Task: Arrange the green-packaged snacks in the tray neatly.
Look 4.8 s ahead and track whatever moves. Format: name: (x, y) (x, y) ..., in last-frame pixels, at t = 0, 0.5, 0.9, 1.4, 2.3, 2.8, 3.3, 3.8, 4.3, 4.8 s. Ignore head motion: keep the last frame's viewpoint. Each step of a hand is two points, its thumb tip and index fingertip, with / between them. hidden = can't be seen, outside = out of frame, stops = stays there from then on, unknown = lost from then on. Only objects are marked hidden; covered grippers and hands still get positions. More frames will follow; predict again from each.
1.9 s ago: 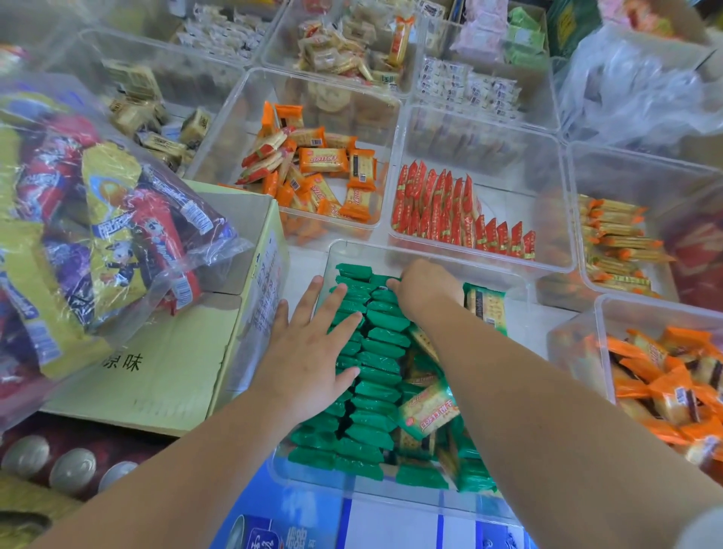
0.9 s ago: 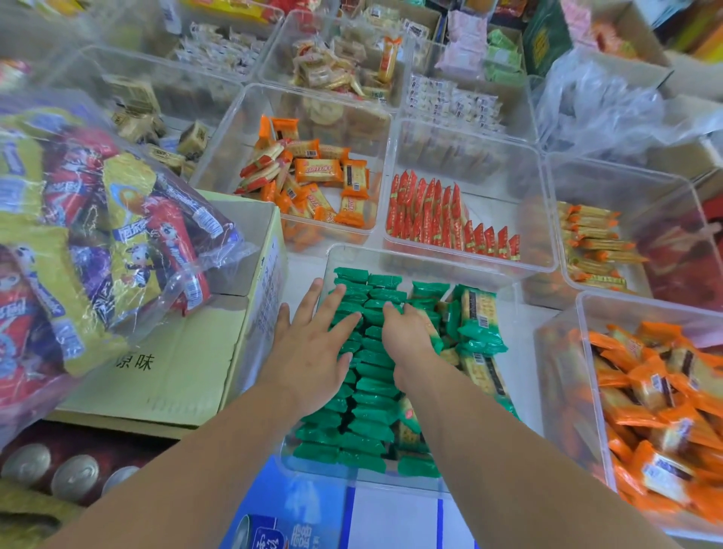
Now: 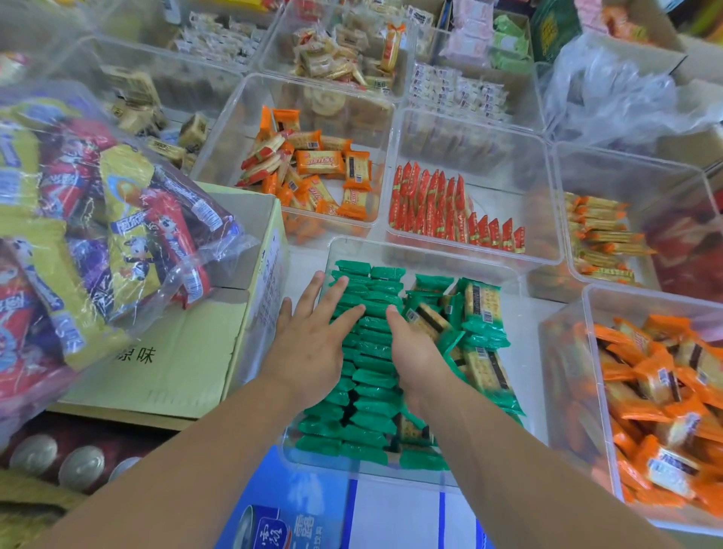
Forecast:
green cracker packet: (429, 320) (429, 320) (429, 320) (429, 320) (429, 320) (429, 320) (436, 319) (444, 335) (506, 394) (506, 396)
green cracker packet: (422, 407) (422, 407) (422, 407) (422, 407) (422, 407) (422, 407) (422, 407) (422, 407) (436, 419) (446, 432)
left hand: (333, 340)/(359, 302) (331, 341)/(360, 300) (327, 340)/(358, 299) (327, 342)/(358, 300) (347, 338)/(360, 301) (412, 350)/(401, 297) (415, 354)/(403, 300) (401, 338)/(406, 291) (420, 406)/(432, 353) (431, 430)/(440, 376)
right hand: (389, 303)/(400, 324) (388, 321)/(397, 337) (397, 327)/(392, 339) (405, 346)/(389, 361) (376, 358)/(384, 362) (428, 354)/(429, 320) (442, 337)/(448, 330) (453, 353)/(456, 334) (500, 407)/(511, 389) (506, 412)/(517, 394)

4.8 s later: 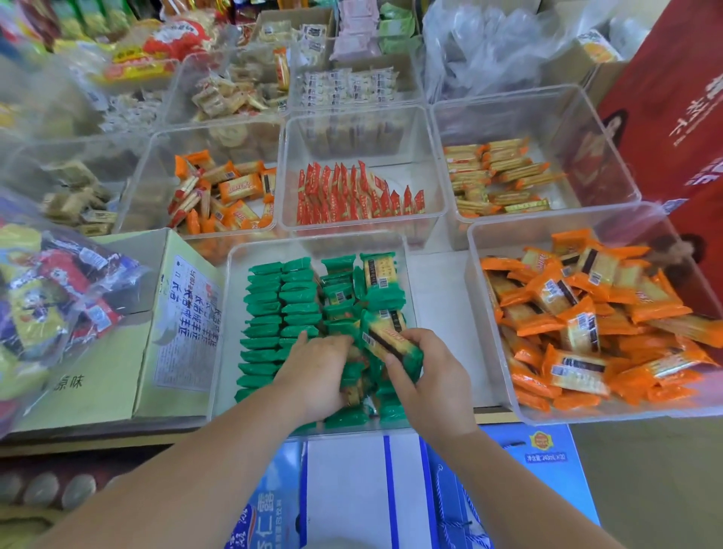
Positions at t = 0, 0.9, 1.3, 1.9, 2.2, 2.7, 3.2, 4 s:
green cracker packet: (390, 342) (316, 308) (266, 297) (256, 303) stops
green cracker packet: (354, 388) (282, 281) (286, 285) (293, 291) stops
bunch of green cracker packets: (381, 277) (381, 277) (381, 277) (374, 276) (377, 276) (365, 285) (252, 349) (269, 352)
left hand: (349, 391)/(354, 343) (258, 263)/(225, 238) (279, 341)/(272, 297) (278, 342)/(264, 295) (280, 344)/(265, 297) (275, 340)/(263, 297) (201, 343)/(211, 312) (266, 366)/(259, 327)
right hand: (389, 356)/(400, 338) (328, 315)/(330, 300) (278, 310)/(278, 281) (387, 348)/(352, 293) (379, 321)/(352, 285) (362, 306)/(360, 292) (241, 371)/(246, 346) (383, 357)/(339, 338)

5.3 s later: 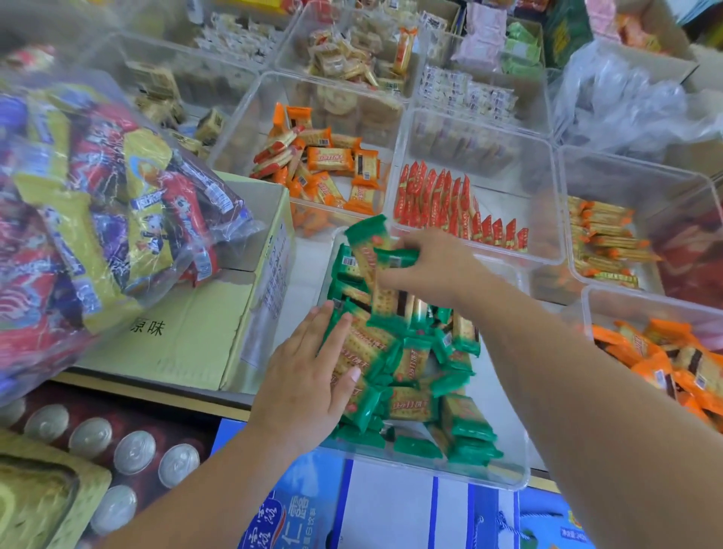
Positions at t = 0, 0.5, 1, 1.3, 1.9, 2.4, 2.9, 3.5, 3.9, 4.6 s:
green cracker packet: (393, 260) (379, 254) (405, 263) stops
small stack of green cracker packets: hidden hidden (425, 369) (413, 366) (496, 371) (526, 406) (551, 409) (539, 410) (473, 392) (402, 404)
green cracker packet: (411, 405) (411, 405) (411, 405) (411, 405) (411, 405) hidden hidden (428, 433) (430, 436) hidden
left hand: (354, 363)/(345, 313) (356, 366)/(343, 312) (358, 368)/(341, 314) (357, 367)/(340, 313) (362, 372)/(346, 325) (421, 417)/(427, 408) (425, 407)/(417, 398) (450, 444)/(422, 430) (444, 499)/(432, 419) (359, 403)/(320, 348)
right hand: (379, 278)/(389, 269) (340, 270)/(381, 215) (416, 398)/(424, 322) (413, 389)/(409, 340) (475, 383)/(499, 357) (497, 410)/(511, 384) (515, 413)/(522, 382) (503, 413)/(513, 383) (439, 398)/(444, 357) (408, 413)/(400, 376)

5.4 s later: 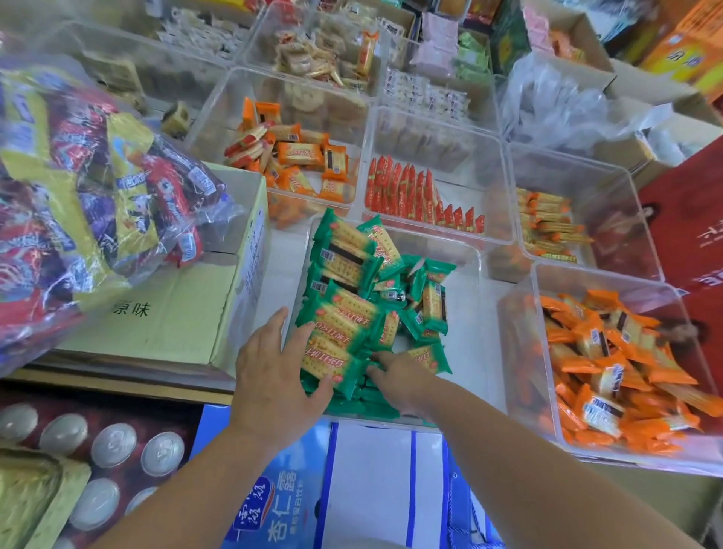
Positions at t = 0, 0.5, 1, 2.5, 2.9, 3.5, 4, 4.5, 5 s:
small stack of green cracker packets: (368, 371) (391, 377) stops
left hand: (327, 380)/(306, 328) (325, 377)/(305, 326) (319, 381)/(307, 328) (376, 386)/(363, 329) (367, 377)/(353, 323) (364, 376)/(348, 326) (366, 376)/(349, 331) stops
right hand: (367, 361)/(372, 346) (432, 361)/(423, 344) (429, 359)/(421, 344) (379, 342)/(389, 333) (390, 310)/(393, 293) (385, 318)/(395, 294) (393, 343)/(385, 318) (403, 345)/(393, 319) (391, 336)/(392, 326)

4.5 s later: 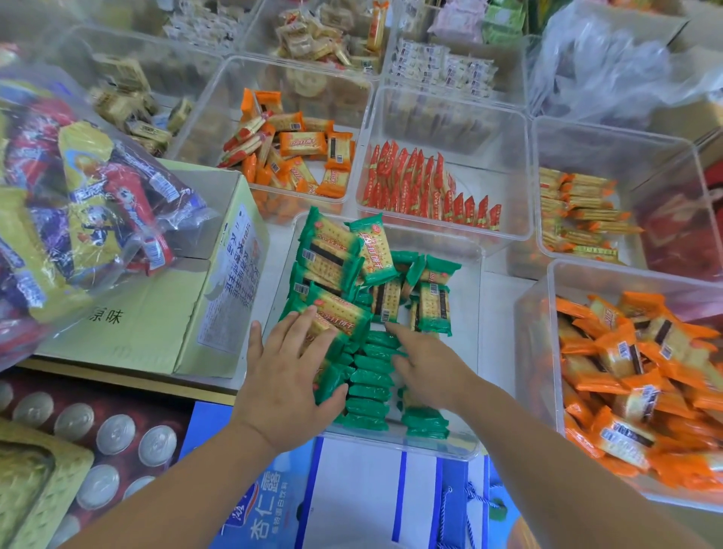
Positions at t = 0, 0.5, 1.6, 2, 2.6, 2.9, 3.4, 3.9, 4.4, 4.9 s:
green cracker packet: (375, 249) (375, 249) (375, 249) (388, 256) (401, 230) (373, 244) (331, 232) stops
green cracker packet: hidden hidden hidden (369, 278) (369, 278) (369, 278) (356, 280) (362, 256) (374, 259) (318, 372)
left hand: (343, 388)/(329, 338) (342, 386)/(329, 338) (342, 388)/(328, 340) (342, 388)/(328, 340) (343, 387)/(328, 342) (344, 388)/(329, 341) (342, 388)/(325, 333) (343, 388)/(326, 337) (342, 388)/(323, 334) (333, 369)/(322, 322)
right hand: (393, 353)/(385, 323) (380, 342)/(383, 331) (395, 302)/(395, 290) (380, 312)/(390, 306) (434, 231)/(411, 238) (391, 253)/(383, 257) (357, 257)/(370, 242) (371, 228)/(383, 215) (375, 264)/(392, 225) (332, 378)/(326, 365)

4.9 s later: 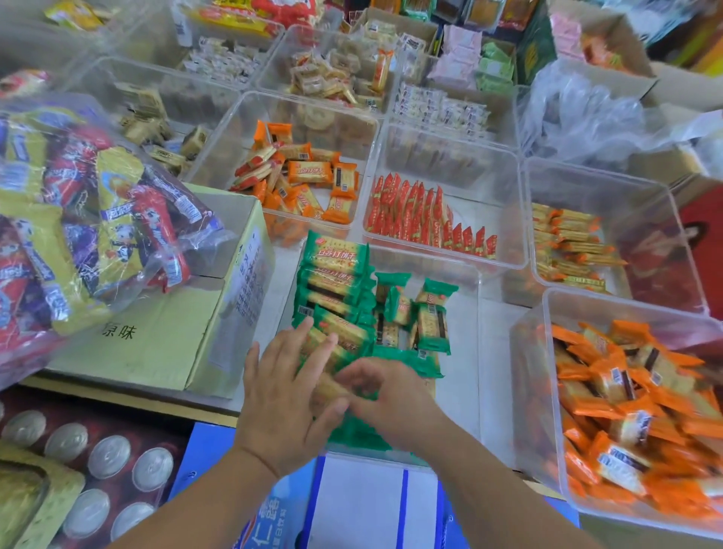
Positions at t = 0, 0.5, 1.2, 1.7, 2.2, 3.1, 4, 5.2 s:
green cracker packet: (330, 391) (327, 356) (323, 357) hidden hidden hidden hidden hidden
pair of green cracker packets: (429, 443) (431, 450) (436, 336) (399, 318) (399, 310) (389, 316) (399, 302) (394, 314)
green cracker packet: (396, 306) (396, 306) (396, 306) hidden hidden hidden hidden (419, 276)
left hand: (344, 388)/(331, 342) (312, 390)/(323, 374) (334, 383)/(322, 366) (354, 392)/(343, 357) (409, 364)/(402, 316) (399, 359)/(396, 326) (392, 345)/(395, 320) (395, 356)/(386, 330)
right hand: (341, 398)/(335, 385) (396, 432)/(410, 433) (429, 360)/(438, 324) (376, 349)/(384, 327) (408, 306)/(397, 298) (385, 321)/(392, 311) (395, 315)/(401, 306) (420, 280)/(419, 268)

